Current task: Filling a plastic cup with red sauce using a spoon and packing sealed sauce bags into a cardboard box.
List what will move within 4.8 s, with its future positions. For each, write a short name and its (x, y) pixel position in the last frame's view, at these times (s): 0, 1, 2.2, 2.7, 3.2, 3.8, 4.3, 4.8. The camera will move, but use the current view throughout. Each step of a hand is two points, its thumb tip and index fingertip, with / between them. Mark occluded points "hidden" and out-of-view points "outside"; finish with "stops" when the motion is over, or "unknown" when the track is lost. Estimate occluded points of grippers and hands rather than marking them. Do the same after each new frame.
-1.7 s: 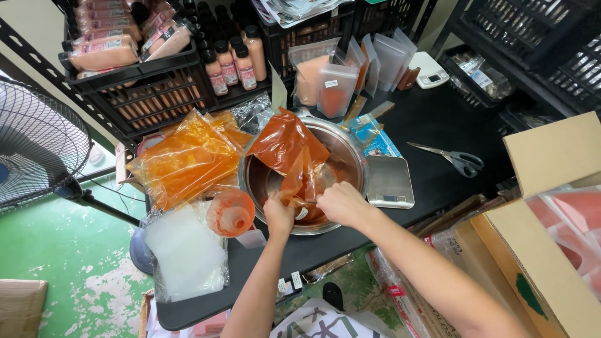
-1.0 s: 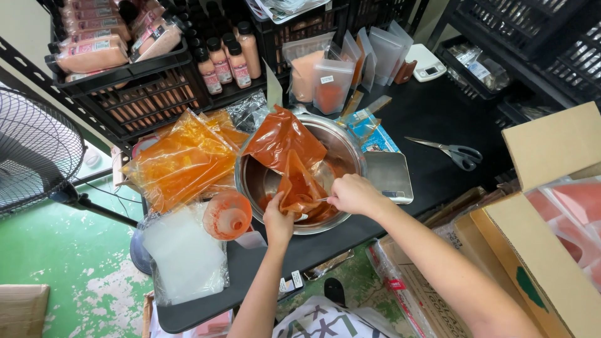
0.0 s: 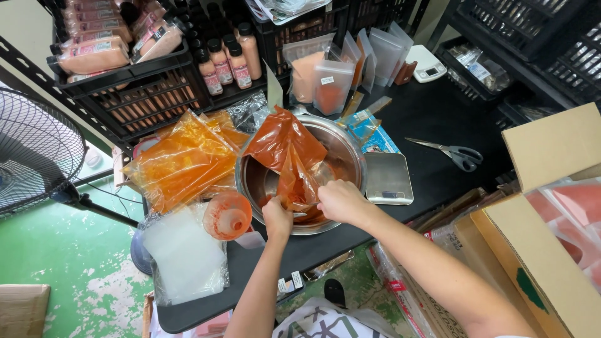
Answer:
metal spoon: (311, 205) (312, 204) (312, 201) (315, 199) (309, 185) (305, 200) (312, 203) (303, 198)
left hand: (290, 207)/(289, 204) (290, 207)/(295, 196) (296, 206)/(291, 202) (291, 216)/(283, 205) (296, 218)/(284, 197) (294, 219)/(275, 197) (287, 211)/(285, 202) (299, 212)/(287, 194)
right hand: (319, 208)/(328, 205) (319, 204)/(328, 200) (318, 203)/(326, 200) (324, 200)/(333, 198) (331, 189)/(332, 190) (311, 199)/(316, 200) (320, 204)/(327, 202) (312, 191)/(316, 194)

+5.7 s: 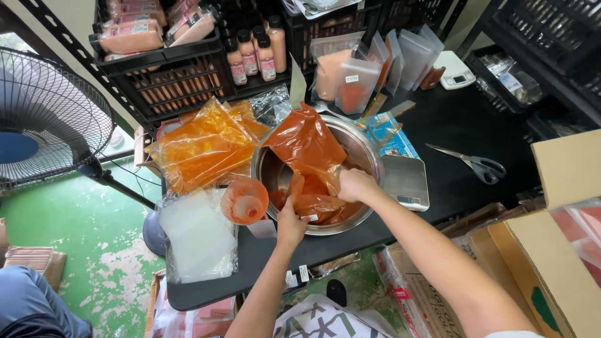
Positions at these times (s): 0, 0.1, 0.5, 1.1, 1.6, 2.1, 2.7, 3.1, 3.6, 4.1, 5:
orange-stained plastic pouch: (313, 192) (314, 192) (312, 186) stops
metal spoon: (325, 190) (326, 189) (330, 187) (326, 197) (328, 195) (326, 195) (323, 199) (328, 192) (324, 197) (314, 182) (319, 199)
left hand: (309, 217)/(295, 193) (309, 217)/(295, 193) (306, 213)/(289, 188) (305, 206)/(296, 195) (301, 206)/(298, 199) (309, 209)/(297, 186) (305, 205)/(304, 189) (303, 213)/(295, 196) (303, 208)/(303, 198) (309, 220)/(290, 198) (300, 219)/(292, 197)
right hand: (342, 197)/(345, 192) (344, 196)/(346, 196) (336, 190)/(344, 193) (335, 198)/(345, 204) (338, 197)/(348, 201) (335, 196)/(343, 197) (332, 202)/(336, 197) (335, 192)/(341, 191) (336, 199)/(342, 195) (326, 189)/(328, 188) (326, 203)/(334, 205)

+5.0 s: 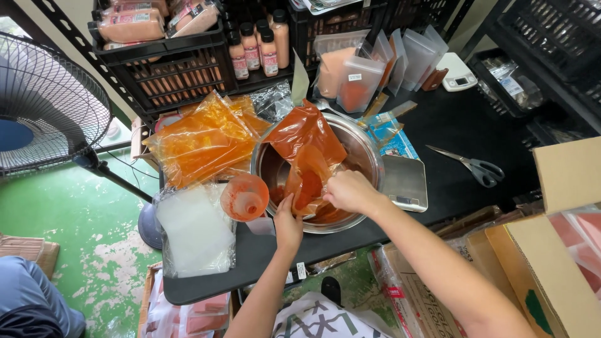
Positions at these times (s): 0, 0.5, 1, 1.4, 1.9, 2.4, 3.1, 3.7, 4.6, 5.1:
metal spoon: (318, 195) (326, 191) (327, 192) (328, 193) (329, 189) (317, 196) (311, 191) (324, 197) (325, 184) (324, 185)
left hand: (298, 214)/(291, 193) (297, 210)/(301, 201) (311, 218)/(294, 195) (309, 209)/(298, 194) (306, 208)/(300, 199) (301, 201)/(292, 188) (302, 214)/(283, 192) (299, 207)/(296, 194) (298, 213)/(300, 193) (308, 211)/(298, 188)
right hand: (325, 199)/(333, 201) (334, 188)/(342, 192) (329, 202)/(339, 200) (338, 190)/(344, 196) (335, 186)/(343, 192) (326, 197)/(334, 193) (316, 192)/(324, 193) (331, 196)/(343, 198) (332, 180)/(339, 181) (326, 194)/(333, 186)

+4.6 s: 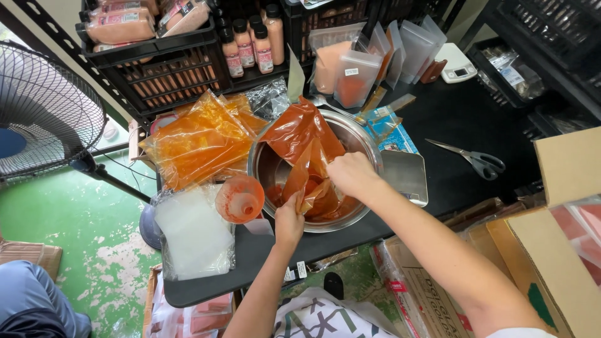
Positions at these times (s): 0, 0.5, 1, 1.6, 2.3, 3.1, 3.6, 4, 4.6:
left hand: (297, 212)/(298, 192) (307, 210)/(296, 187) (302, 199)/(299, 189) (308, 200)/(298, 182) (303, 212)/(288, 188) (299, 205)/(291, 188) (300, 200)/(300, 194) stops
right hand: (331, 179)/(337, 179) (324, 193)/(331, 184) (325, 190)/(332, 195) (327, 186)/(336, 178) (329, 187)/(337, 194) (327, 186)/(333, 192) (331, 191)/(341, 191) (330, 190)/(341, 194) (324, 198)/(329, 194)

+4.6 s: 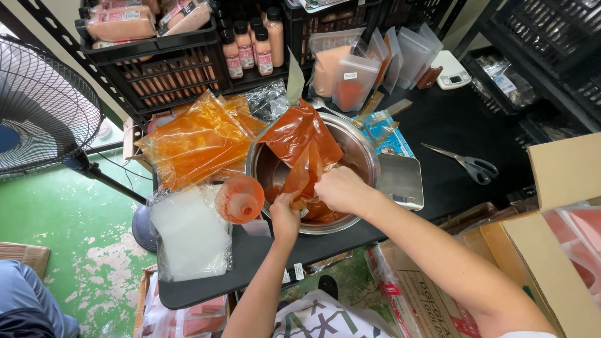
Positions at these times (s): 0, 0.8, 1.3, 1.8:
left hand: (300, 202)/(301, 193) (296, 217)/(281, 192) (295, 207)/(284, 187) (295, 202)/(295, 191)
right hand: (323, 199)/(328, 196) (318, 187)/(322, 189) (330, 188)/(337, 192) (326, 193)/(335, 198)

